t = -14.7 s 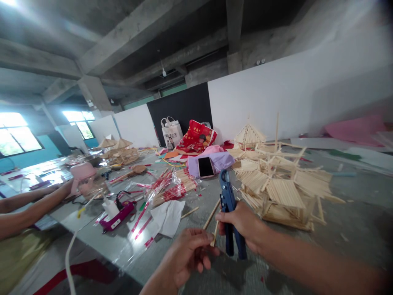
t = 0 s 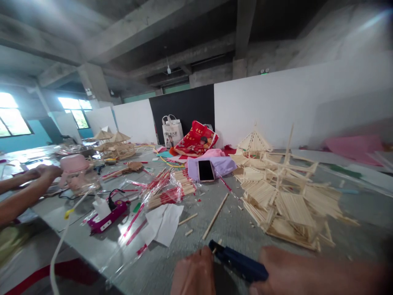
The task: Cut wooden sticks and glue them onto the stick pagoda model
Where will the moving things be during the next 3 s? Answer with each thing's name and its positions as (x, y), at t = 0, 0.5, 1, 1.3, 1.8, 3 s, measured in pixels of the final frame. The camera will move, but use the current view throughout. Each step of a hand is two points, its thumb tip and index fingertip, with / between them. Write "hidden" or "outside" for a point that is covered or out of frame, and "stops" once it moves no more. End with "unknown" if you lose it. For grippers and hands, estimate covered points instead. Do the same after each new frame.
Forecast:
blue cutting pliers: (239, 263) (232, 268) (227, 272) (226, 259) (235, 260) (235, 260)
small wooden stick piece: hidden (224, 211) hidden hidden hidden (331, 273)
left hand: (206, 263)/(213, 265) (195, 220)/(195, 227) (229, 206)/(226, 208) (229, 212)/(227, 216) (250, 221)/(249, 228) (315, 265)/(308, 286)

